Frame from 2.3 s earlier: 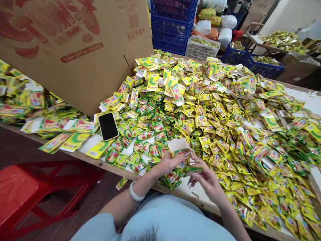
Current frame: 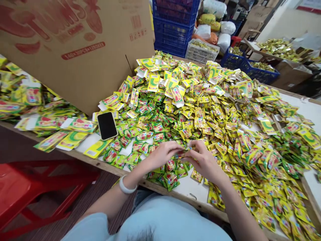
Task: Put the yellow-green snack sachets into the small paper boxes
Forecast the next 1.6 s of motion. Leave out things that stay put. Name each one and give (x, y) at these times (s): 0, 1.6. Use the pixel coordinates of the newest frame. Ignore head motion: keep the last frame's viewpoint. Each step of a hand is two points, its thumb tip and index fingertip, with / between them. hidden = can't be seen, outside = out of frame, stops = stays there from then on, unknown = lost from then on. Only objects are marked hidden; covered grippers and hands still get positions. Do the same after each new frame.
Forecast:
small yellow paper box: (177, 95) (189, 151)
yellow and green snack sachets: (183, 153) (222, 151)
left hand: (180, 149)/(184, 152) (198, 169)/(193, 156)
right hand: (186, 158)/(184, 159) (214, 157)/(215, 153)

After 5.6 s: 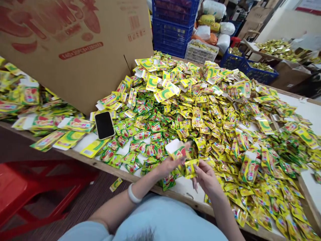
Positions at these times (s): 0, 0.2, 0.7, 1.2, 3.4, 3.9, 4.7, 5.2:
small yellow paper box: (177, 151) (174, 145) (185, 165) (186, 171) hidden hidden hidden hidden
small yellow paper box: (164, 94) (164, 94) (164, 94) (164, 94) (170, 91) (175, 156) (184, 164) (187, 179)
yellow and green snack sachets: (192, 168) (202, 160) (196, 163) (195, 168) hidden hidden hidden hidden
yellow and green snack sachets: hidden hidden hidden hidden (209, 162) (193, 163) (193, 165) hidden
left hand: (186, 154)/(192, 152) (186, 151)/(190, 147) (197, 184)/(192, 176) (195, 190)/(191, 182) (162, 98)/(165, 93) (178, 146)/(181, 148) (194, 175)/(198, 167) (191, 198)/(194, 185)
right hand: (194, 167)/(194, 169) (204, 164)/(205, 167) (199, 165)/(191, 163) (196, 173)/(194, 173) (204, 165)/(204, 164) (191, 168)/(190, 167) (194, 165)/(186, 165) (198, 183)/(193, 186)

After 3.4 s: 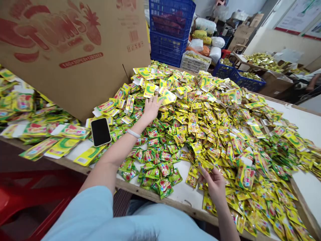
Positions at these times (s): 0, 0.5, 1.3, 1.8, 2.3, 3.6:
small yellow paper box: (167, 98) (173, 161) (182, 170) (185, 185) (185, 187) (232, 167)
yellow and green snack sachets: (207, 166) (191, 168) (191, 169) hidden hidden hidden
left hand: (160, 104)/(163, 100) (176, 150)/(178, 153) (192, 180)/(196, 172) (190, 204)/(192, 191) (191, 209)/(187, 199) (178, 180)/(178, 168)
right hand: (202, 169)/(201, 169) (189, 173)/(188, 171) (192, 169)/(184, 170) (196, 188)/(192, 192) (194, 186)/(193, 190) (206, 177)/(205, 170)

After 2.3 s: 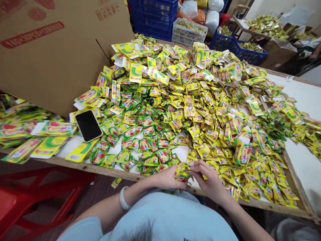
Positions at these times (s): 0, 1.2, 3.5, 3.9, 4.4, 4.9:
small yellow paper box: (183, 171) (228, 147) stops
small yellow paper box: (158, 76) (158, 76) (169, 81) (173, 124) (151, 126) (130, 129)
yellow and green snack sachets: hidden hidden (201, 154) (173, 140) (157, 131) (143, 124)
left hand: (189, 191)/(185, 182) (176, 165)/(176, 154) (171, 85)/(164, 78) (169, 127)/(168, 121) unknown
right hand: (192, 170)/(191, 174) (203, 160)/(202, 153) (198, 158)/(194, 151) (173, 142)/(169, 137) (155, 140)/(147, 134) (146, 124)/(140, 125)

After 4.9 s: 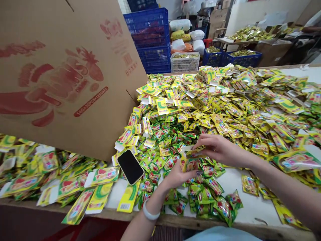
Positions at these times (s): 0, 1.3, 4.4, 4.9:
small yellow paper box: (188, 161) (197, 168) hidden hidden
small yellow paper box: hidden hidden (178, 122) (190, 121)
left hand: (203, 174)/(196, 169) (207, 185)/(203, 180) (169, 124)/(166, 119) (149, 136)/(144, 132)
right hand: (200, 151)/(193, 154) (204, 169)/(205, 173) (211, 186)/(204, 178) (228, 188)/(221, 180)

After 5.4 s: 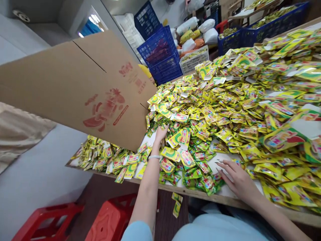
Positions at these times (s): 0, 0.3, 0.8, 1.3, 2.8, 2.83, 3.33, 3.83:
small yellow paper box: (185, 137) (185, 137) (185, 137) (185, 137) (185, 137) (185, 137) (204, 150) hidden
yellow and green snack sachets: hidden hidden hidden hidden (218, 158) (220, 158) (228, 162) (222, 177)
left hand: (168, 127)/(166, 125) (178, 133)/(171, 123) (209, 169)/(211, 162) (209, 174)/(207, 167) (210, 160)/(212, 154) (208, 156)/(208, 150) (198, 157)/(203, 152) unknown
right hand: (222, 174)/(217, 166) (224, 179)/(215, 169) (228, 178)/(220, 174) (228, 170)/(222, 160) (219, 167)/(218, 168) (220, 166)/(220, 167) (232, 164)/(226, 158) (225, 183)/(219, 175)

